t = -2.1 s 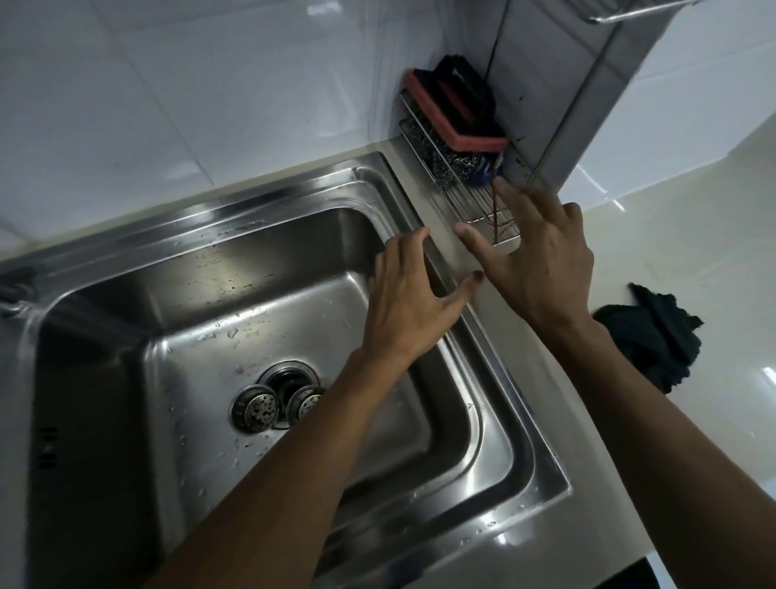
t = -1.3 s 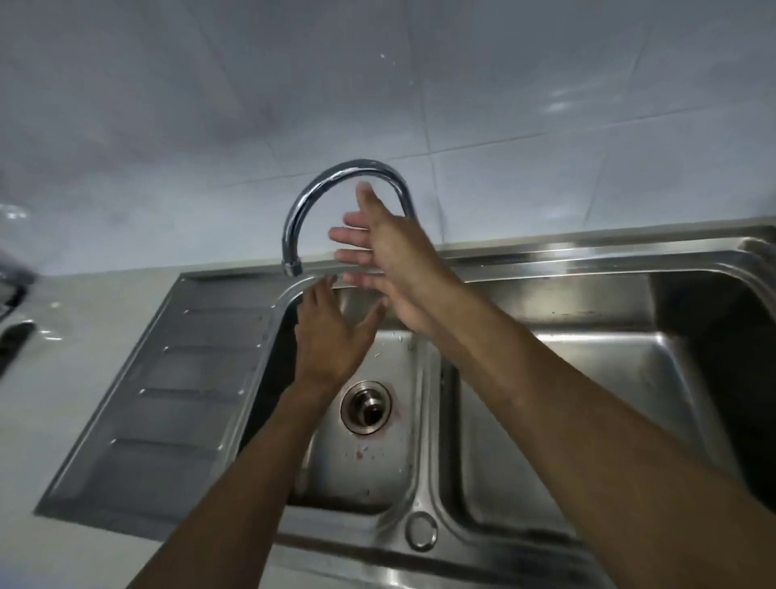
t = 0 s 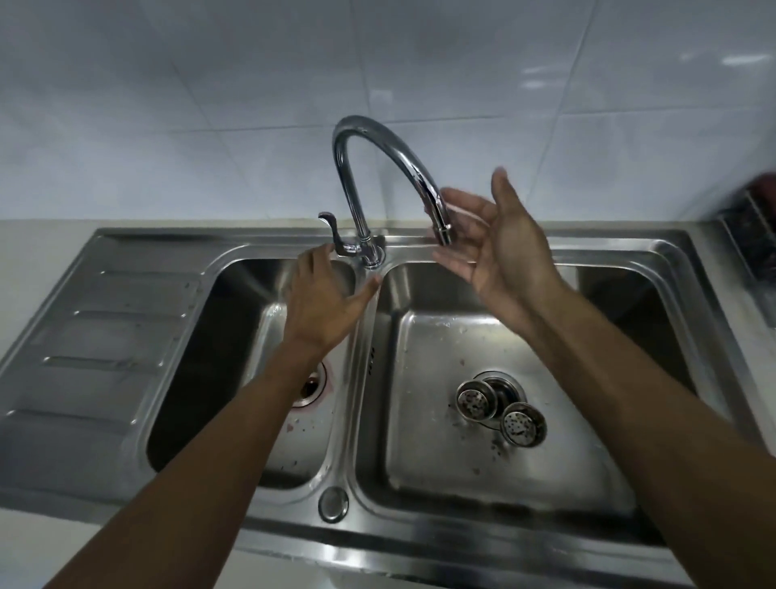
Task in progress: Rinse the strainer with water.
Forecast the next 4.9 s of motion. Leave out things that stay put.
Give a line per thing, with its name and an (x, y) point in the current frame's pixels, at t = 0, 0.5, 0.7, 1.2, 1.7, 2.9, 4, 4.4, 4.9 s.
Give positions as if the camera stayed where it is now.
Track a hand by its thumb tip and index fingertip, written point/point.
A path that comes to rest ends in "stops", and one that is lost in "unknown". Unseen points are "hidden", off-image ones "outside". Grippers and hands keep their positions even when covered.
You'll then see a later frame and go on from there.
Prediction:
round steel sink strainer: (475, 400) (475, 400) (475, 400) (475, 400) (470, 397) (486, 374) (450, 398) (445, 390) (448, 396)
curved chrome faucet spout: (378, 134) (437, 206) stops
left hand: (380, 277)/(333, 243) (342, 242)/(328, 201) (336, 235)/(326, 195) (348, 231)/(322, 188) (413, 348)/(401, 313) (424, 367)/(420, 320) (423, 369)/(421, 326) stops
right hand: (498, 176)/(441, 198) (396, 244)/(377, 247) (394, 246)/(379, 249) (403, 259)/(380, 263) (456, 418)/(487, 376) (470, 374)/(480, 382) (443, 387)/(447, 411) (433, 413)/(461, 379) (511, 439)/(516, 387)

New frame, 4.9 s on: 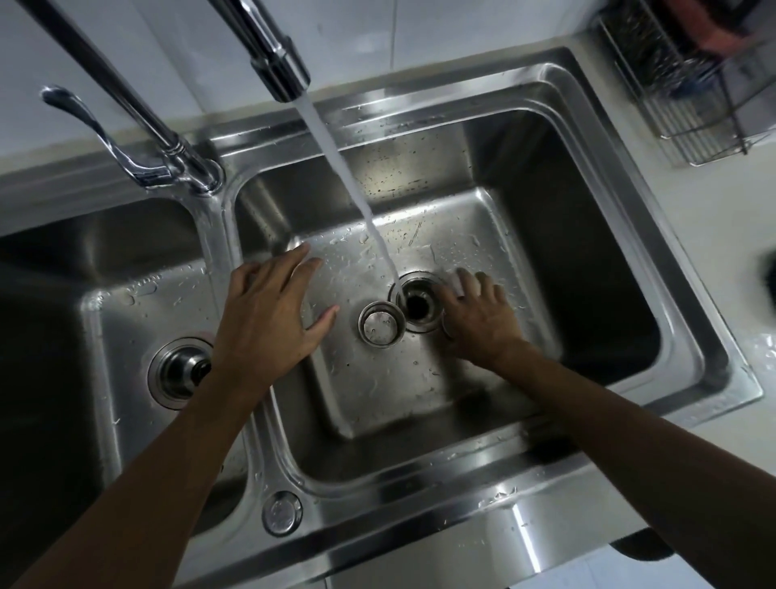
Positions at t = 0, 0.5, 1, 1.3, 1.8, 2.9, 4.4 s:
round steel sink strainer: (450, 324) (406, 293) (410, 289) (419, 288) (420, 285) (439, 345) hidden
chrome faucet lever: (102, 134) (102, 134) (102, 134) (102, 134) (102, 134) (102, 134) (125, 171)
left hand: (333, 306)/(309, 256) (333, 307)/(310, 255) (332, 306)/(310, 256) (333, 306)/(310, 255) (333, 305)/(311, 258) (331, 305)/(311, 257) (135, 174)/(76, 100)
right hand: (448, 337)/(440, 283) (395, 316)/(412, 267) (393, 311)/(421, 278) (419, 270)/(406, 292) (402, 295)/(426, 280) (436, 363)/(452, 311) (176, 204)/(151, 165)

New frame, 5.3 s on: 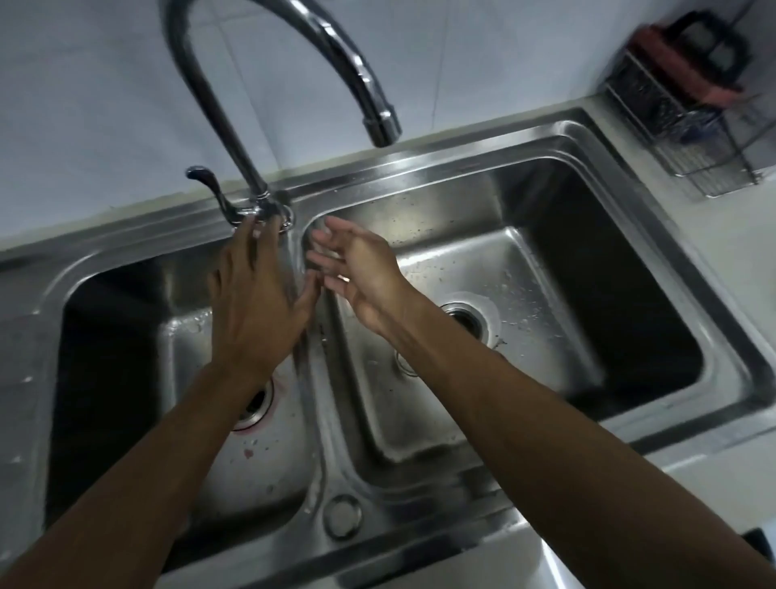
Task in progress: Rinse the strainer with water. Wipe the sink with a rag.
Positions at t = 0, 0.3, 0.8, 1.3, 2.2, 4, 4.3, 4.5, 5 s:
dark rag: hidden outside outside outside (507, 314) hidden (539, 383) (552, 339) (419, 198)
left hand: (316, 272)/(272, 216) (425, 303)/(390, 248) outside outside (398, 314)/(357, 273) (390, 309)/(359, 276) (393, 314)/(361, 279) (396, 317)/(360, 282) (390, 308)/(343, 270)
right hand: (328, 238)/(324, 222) (450, 265)/(438, 249) outside outside (532, 333)/(495, 321) unknown

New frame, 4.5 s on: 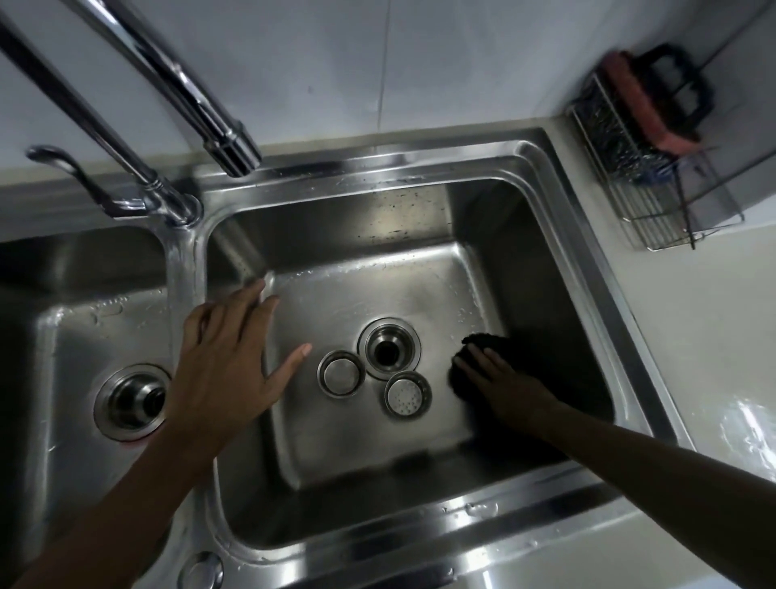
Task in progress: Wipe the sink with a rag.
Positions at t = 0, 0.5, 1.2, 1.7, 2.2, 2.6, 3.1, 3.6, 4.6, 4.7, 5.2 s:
dark rag: (479, 368) (344, 210) (494, 186) (593, 395) outside outside (155, 350) outside outside (42, 341) (94, 317)
left hand: (300, 343)/(266, 297) (295, 332)/(247, 283) (294, 329)/(239, 282) (310, 406)/(264, 349) (233, 452)/(202, 394) (83, 463)/(57, 414) (35, 436)/(6, 382) outside outside outside outside
right hand: (496, 392)/(458, 352) (369, 247)/(332, 190) (515, 208)/(514, 151) (604, 416)/(589, 369) outside/(314, 586) outside/(150, 559) (200, 365)/(154, 319) outside outside (75, 347)/(57, 306) (113, 352)/(87, 311)

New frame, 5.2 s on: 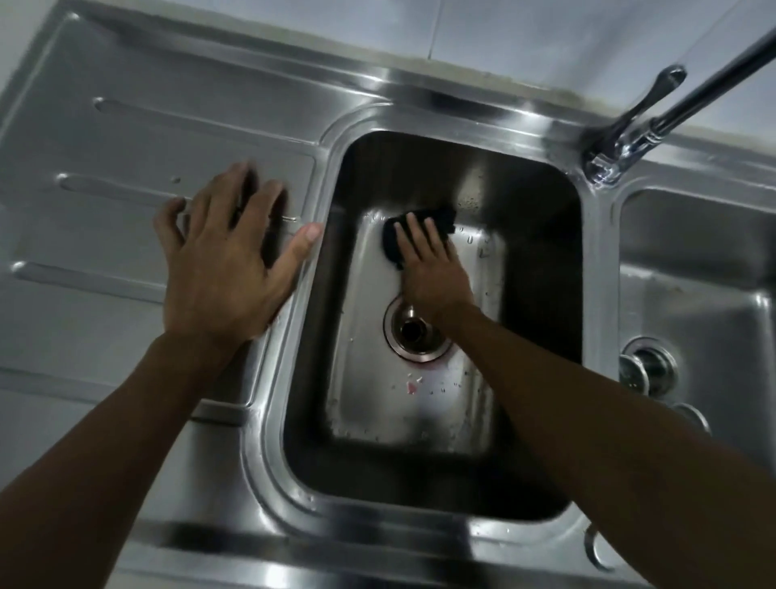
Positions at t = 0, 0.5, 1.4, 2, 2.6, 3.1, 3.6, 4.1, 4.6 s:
dark rag: (413, 236) (400, 382) (383, 319) (376, 349) (477, 369) (368, 336) (463, 324) (363, 397) (409, 438)
left hand: (306, 228)/(273, 187) (303, 224)/(267, 187) (304, 224)/(268, 187) (304, 223)/(258, 178) (312, 231)/(267, 189) (313, 236)/(271, 193) (313, 234)/(272, 193) (312, 236)/(271, 194) (379, 290)/(335, 232)
right hand: (409, 273)/(404, 227) (420, 421)/(387, 387) (377, 332)/(374, 295) (386, 368)/(358, 341) (470, 387)/(473, 356) (362, 366)/(351, 343) (459, 338)/(464, 304) (380, 434)/(345, 416) (443, 469)/(403, 473)

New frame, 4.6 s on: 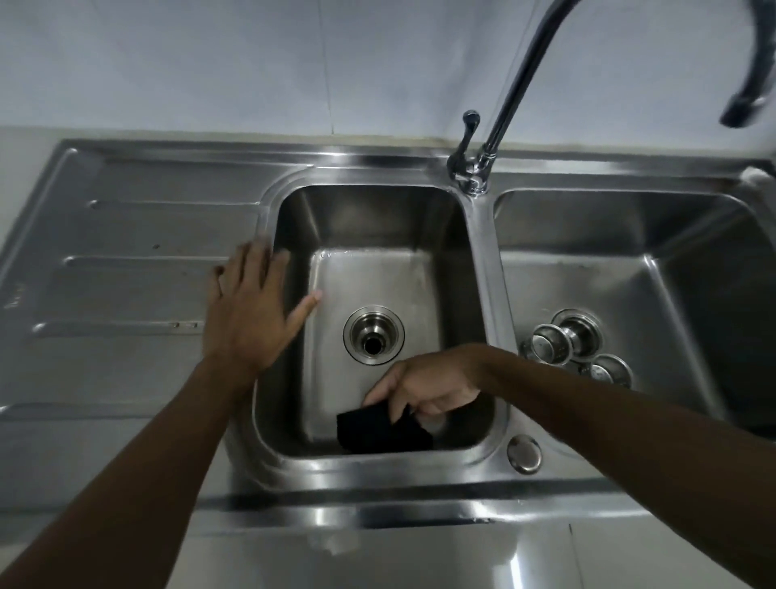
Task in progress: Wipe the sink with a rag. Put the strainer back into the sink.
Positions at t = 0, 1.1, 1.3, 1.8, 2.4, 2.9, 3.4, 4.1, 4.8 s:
round steel sink strainer: (549, 345) (549, 345) (549, 345) (549, 345) (549, 345) (549, 345) (549, 345) (549, 345) (605, 321)
round steel sink strainer: (607, 372) (607, 372) (607, 372) (606, 374) (605, 376) (601, 340) (583, 335) (584, 343) (585, 350)
dark rag: (381, 429) outside outside outside outside hidden hidden hidden hidden
left hand: (315, 289)/(279, 258) outside outside outside/(748, 324) (633, 389)/(606, 318) (614, 378)/(590, 316) (603, 357)/(581, 305) (571, 367)/(551, 307) (595, 351)/(580, 289)
right hand: (392, 422)/(357, 428) outside outside outside (619, 403)/(611, 346) (607, 364)/(613, 317) (589, 346)/(592, 309) (581, 364)/(571, 305) (616, 350)/(612, 295)

